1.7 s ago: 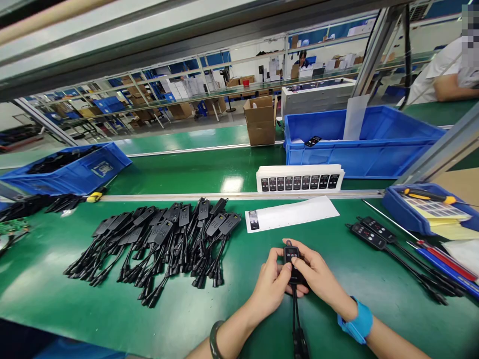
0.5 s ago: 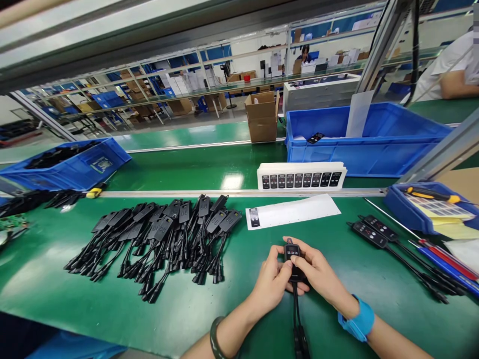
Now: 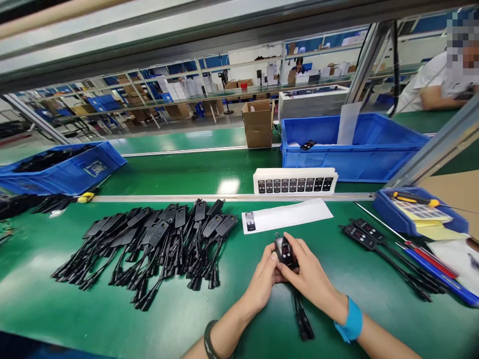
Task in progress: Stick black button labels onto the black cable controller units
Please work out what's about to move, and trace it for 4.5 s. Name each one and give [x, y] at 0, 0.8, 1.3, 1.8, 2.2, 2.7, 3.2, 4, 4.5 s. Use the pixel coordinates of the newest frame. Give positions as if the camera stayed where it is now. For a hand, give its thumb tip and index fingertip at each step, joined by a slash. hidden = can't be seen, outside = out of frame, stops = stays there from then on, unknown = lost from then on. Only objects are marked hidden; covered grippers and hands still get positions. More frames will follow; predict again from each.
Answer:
black cable controller unit: [285, 253] [351, 241] stops
black cable controller unit: [225, 224] [225, 224] [225, 224] [222, 220] [227, 227] [284, 258] [293, 265] [295, 267] [290, 263]
black button label: [250, 221] [249, 225] [270, 243] [300, 252] [303, 250] [298, 258] [295, 263] [297, 266] [290, 261]
left hand: [276, 251]/[285, 246] [241, 253]/[247, 228] [235, 237]/[241, 219] [228, 229]/[229, 219] [239, 230]/[229, 220] [294, 269]/[286, 251] [304, 286]/[294, 260] [305, 281]/[296, 260] [288, 263]/[290, 259]
right hand: [283, 259]/[282, 233] [254, 217]/[251, 214] [277, 233]/[280, 238] [301, 243]/[304, 246] [310, 239]/[308, 246] [302, 243]/[303, 250] [295, 251]/[296, 255] [295, 252]/[297, 256] [287, 262]/[286, 243]

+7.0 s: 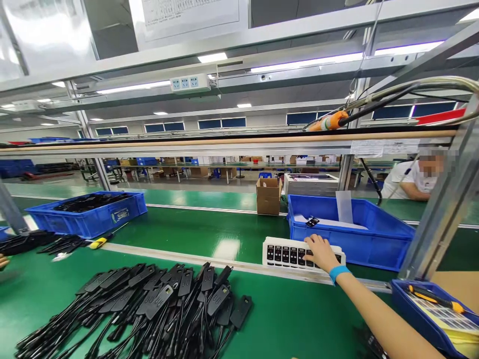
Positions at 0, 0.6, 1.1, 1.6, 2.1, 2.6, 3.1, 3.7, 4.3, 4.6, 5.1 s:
white sheet of black button labels: [301, 257] outside outside outside outside outside outside outside outside outside outside
right hand: [304, 253]/[305, 246] outside outside outside outside outside outside outside outside outside outside

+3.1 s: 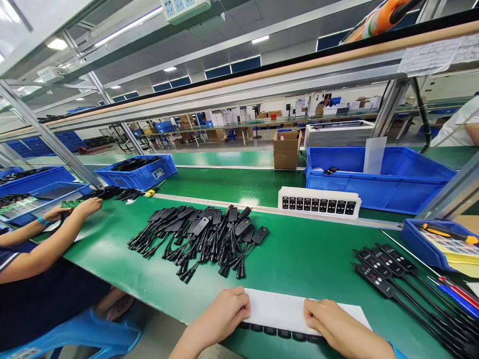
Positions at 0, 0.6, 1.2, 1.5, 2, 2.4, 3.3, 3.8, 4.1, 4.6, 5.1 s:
black button label: hidden hidden hidden hidden hidden hidden hidden hidden hidden [361, 309] [385, 256]
white sheet of black button labels: [296, 315] [301, 310] [303, 313] [297, 313] [291, 313] [293, 314] [303, 314] [303, 312] [298, 298] [299, 303] [294, 245]
left hand: [246, 310]/[245, 321] [302, 314]/[294, 317] [301, 322]/[295, 320] [308, 332]/[296, 315] [307, 327]/[295, 314] [304, 322]/[296, 316] [269, 306]/[266, 308] [245, 290]/[248, 294] [250, 296]/[248, 289] [257, 290]/[249, 270] [260, 250]/[260, 237]
right hand: [307, 315]/[315, 331] [310, 306]/[312, 321] [333, 326]/[338, 335] [329, 314]/[334, 328] [349, 324]/[348, 329] [344, 309]/[348, 319] [340, 304]/[351, 317] [354, 316]/[350, 320] [359, 298]/[363, 301] [364, 290]/[369, 303] [399, 260]/[393, 256]

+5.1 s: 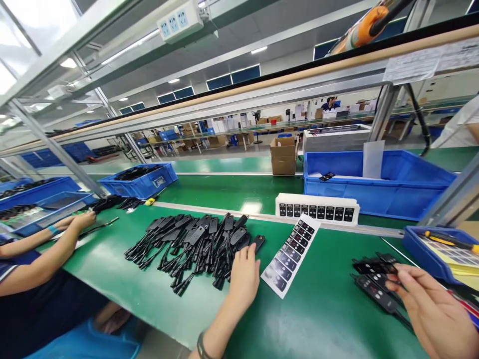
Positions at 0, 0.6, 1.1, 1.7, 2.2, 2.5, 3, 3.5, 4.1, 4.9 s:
black cable controller unit: [256, 245] [269, 245] [309, 283] [316, 290] [316, 288] [316, 287] [316, 289] [307, 286] [310, 290] [311, 291]
black button label: [383, 267] [322, 255] [326, 272] [317, 286] [317, 286] [317, 286] [317, 288] [307, 285] [310, 287] [311, 288]
left hand: [255, 260]/[255, 246] [271, 255]/[266, 240] [319, 297]/[310, 278] [321, 313]/[318, 282] [325, 303]/[319, 283] [325, 302]/[319, 282] [324, 305]/[318, 285] [302, 274]/[309, 278] [313, 282]/[311, 279] [314, 286]/[314, 282]
right hand: [398, 273]/[393, 268] [337, 256]/[336, 255] [335, 261]/[335, 265] [316, 270]/[319, 277] [317, 270]/[320, 277] [317, 270]/[320, 277] [316, 272]/[318, 270] [302, 301]/[302, 262] [311, 281]/[302, 263] [309, 282]/[299, 268]

